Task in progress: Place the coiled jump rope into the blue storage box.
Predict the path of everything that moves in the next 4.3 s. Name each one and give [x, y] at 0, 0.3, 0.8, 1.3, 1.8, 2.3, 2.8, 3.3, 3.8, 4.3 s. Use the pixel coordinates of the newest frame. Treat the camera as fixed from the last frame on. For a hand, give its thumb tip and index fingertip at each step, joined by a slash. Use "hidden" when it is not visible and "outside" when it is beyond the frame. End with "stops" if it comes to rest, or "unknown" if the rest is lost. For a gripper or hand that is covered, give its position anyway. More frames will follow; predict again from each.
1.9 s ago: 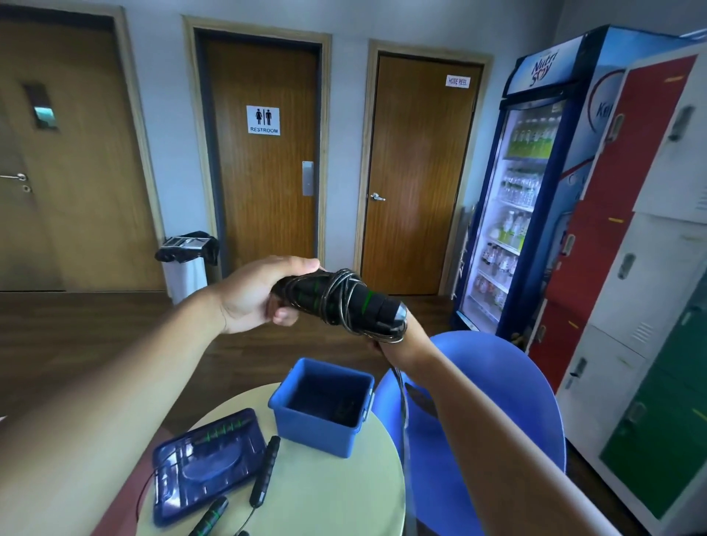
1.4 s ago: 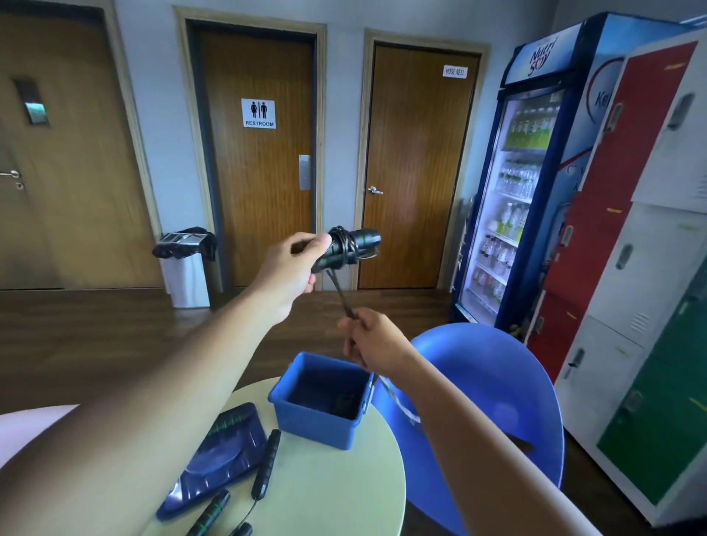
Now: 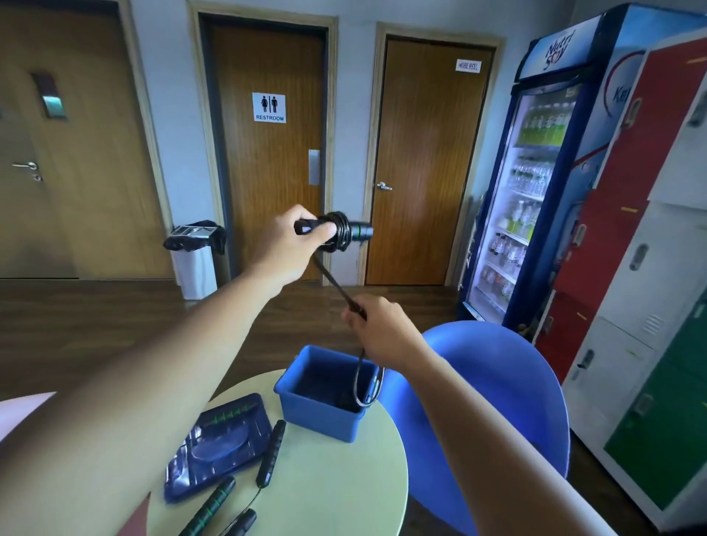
black jump rope with green-striped handles: [336, 231] [330, 291] [349, 281] [342, 288] [337, 278] [323, 280] [325, 287] [322, 288] [320, 279] [328, 291]
left hand: [333, 224]/[319, 230] [337, 275]/[310, 259] [337, 257]/[333, 234] [340, 280]/[341, 282] [345, 313]/[329, 277] [343, 277]/[337, 244] [337, 273]/[332, 257] [327, 272]/[327, 262] [311, 258]/[321, 227] [345, 272]/[336, 253]
right hand: [347, 310]/[347, 321] [358, 262]/[363, 274] [363, 260]/[338, 273] [347, 260]/[361, 280] [344, 289]/[343, 293] [350, 258]/[346, 254] [350, 245]/[357, 243] [343, 246]/[351, 249] [334, 235]/[338, 267] [354, 255]/[357, 267]

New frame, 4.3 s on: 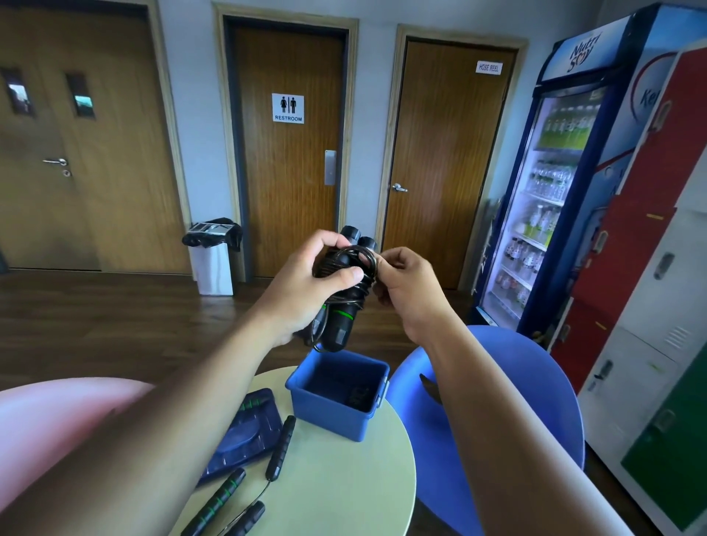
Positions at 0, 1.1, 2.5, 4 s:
black jump rope with green-striped handles: [344, 288] [361, 295] [394, 302] [322, 281]
left hand: [362, 270]/[353, 251] [379, 278]/[366, 268] [383, 251]/[391, 262] [300, 241]/[311, 262]
right hand: [370, 254]/[373, 266] [379, 232]/[369, 249] [403, 265]/[390, 267] [367, 279]/[343, 294]

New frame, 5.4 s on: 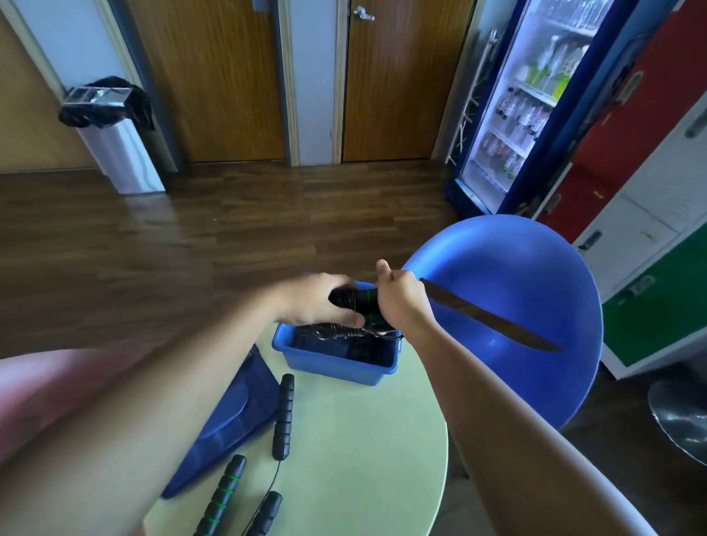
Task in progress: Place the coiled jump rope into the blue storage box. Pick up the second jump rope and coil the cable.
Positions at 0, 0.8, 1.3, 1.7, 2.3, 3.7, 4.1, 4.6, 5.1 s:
black jump rope with green-striped handles: [356, 309] [338, 319] [344, 327] [343, 331] [328, 338] stops
jump rope with plain black handles: [284, 418] [284, 418] [284, 418] [284, 418] [284, 418] [256, 474] [270, 456] [298, 340] [354, 198]
left hand: [367, 321]/[358, 302] [347, 314]/[327, 328] [351, 327]/[330, 337] [352, 327]/[331, 331] [276, 359]/[280, 360] [265, 417]/[255, 428] [249, 432]/[256, 436] [292, 354]/[285, 325] [317, 182]/[354, 139]
right hand: [385, 259]/[378, 286] [384, 317]/[387, 303] [392, 328]/[394, 303] [391, 317]/[394, 303] [316, 372]/[309, 375] [257, 509]/[271, 494] [284, 449]/[292, 439] [315, 293]/[315, 302] [383, 113]/[365, 135]

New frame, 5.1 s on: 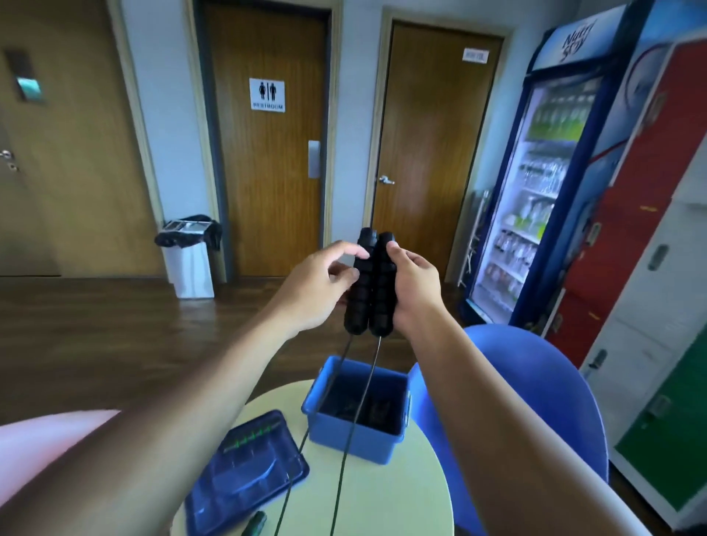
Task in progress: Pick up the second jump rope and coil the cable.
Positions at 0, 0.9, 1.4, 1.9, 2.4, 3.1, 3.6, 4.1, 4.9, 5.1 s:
jump rope with plain black handles: [371, 283] [346, 273] [336, 255] [338, 228] [350, 222] [404, 286] [388, 226] [408, 280] [412, 215] [393, 237]
left hand: [356, 270]/[371, 255] [325, 246]/[338, 228] [319, 253]/[321, 220] [358, 234]/[354, 238] [374, 224]/[348, 219] [411, 300]/[420, 282] [398, 253]/[385, 207] [394, 294]/[420, 258] [411, 223]/[403, 216] [386, 251]/[389, 229]
right hand: [384, 247]/[377, 255] [356, 241]/[342, 246] [363, 248]/[347, 258] [389, 254]/[377, 268] [387, 303]/[391, 310] [433, 271]/[432, 275] [424, 298]/[419, 303] [438, 254]/[430, 256] [429, 280]/[421, 281] [424, 279]/[424, 285]

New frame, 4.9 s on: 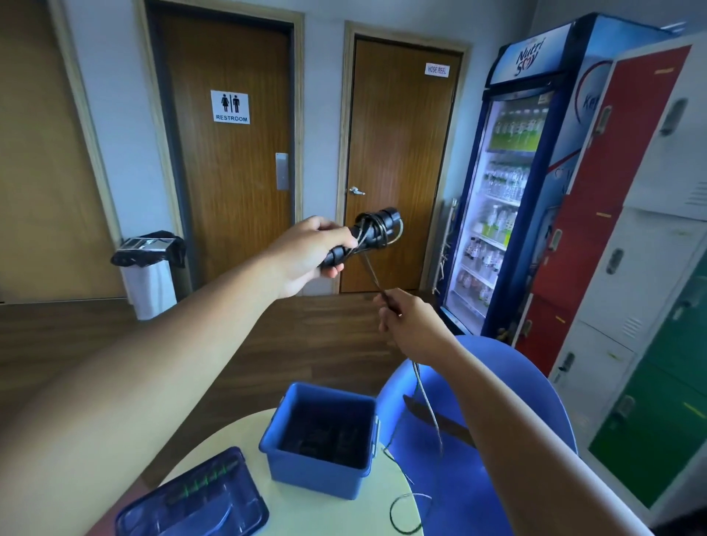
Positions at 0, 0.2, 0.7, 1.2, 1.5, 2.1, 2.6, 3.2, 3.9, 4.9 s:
jump rope with plain black handles: [362, 234] [343, 258] [378, 300] [344, 251] [350, 322] [336, 210] [368, 301] [357, 228] [356, 316] [319, 314]
left hand: [357, 245]/[349, 237] [335, 275]/[337, 250] [356, 273]/[364, 291] [337, 254]/[329, 247] [350, 292]/[342, 304] [317, 196]/[318, 214] [360, 257]/[351, 284] [338, 203]/[331, 224] [348, 280]/[335, 293] [324, 264]/[321, 275]
right hand: [382, 305]/[374, 305] [376, 304]/[376, 311] [386, 290]/[394, 300] [355, 312]/[351, 316] [382, 271]/[375, 276] [358, 295]/[359, 313] [388, 246]/[411, 265] [367, 311]/[364, 322] [364, 279]/[378, 287] [348, 299]/[341, 306]

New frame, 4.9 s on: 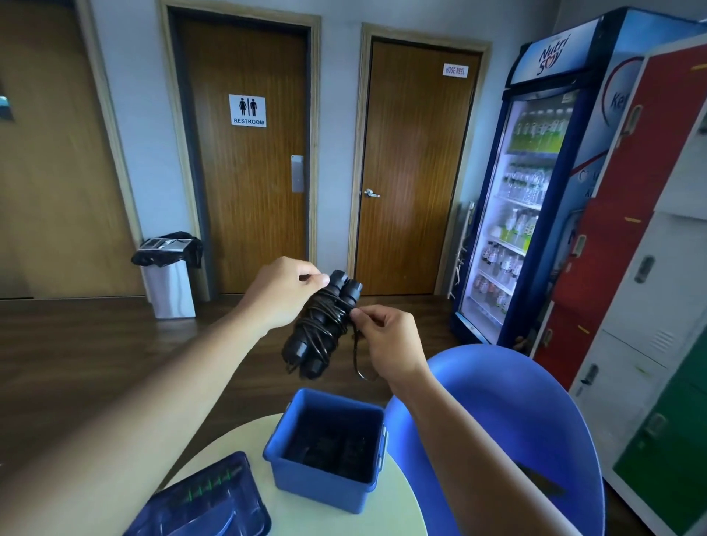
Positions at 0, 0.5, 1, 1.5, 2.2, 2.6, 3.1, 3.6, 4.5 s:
jump rope with plain black handles: [323, 323] [329, 322] [321, 320] [328, 335] [332, 344] [332, 344] [328, 341] [337, 347] [341, 339]
left hand: [328, 271]/[326, 282] [322, 356]/[334, 285] [336, 310]/[339, 302] [346, 278]/[352, 309] [349, 288]/[359, 309] [352, 290]/[351, 302] [355, 292]/[353, 304] [355, 303]/[353, 301] [367, 291]/[366, 292]
right hand: [354, 308]/[346, 315] [342, 324]/[351, 340] [357, 291]/[348, 292] [346, 295]/[339, 290] [356, 308]/[360, 316] [372, 307]/[364, 318] [362, 294]/[369, 314] [359, 279]/[369, 294] [370, 276]/[361, 292]

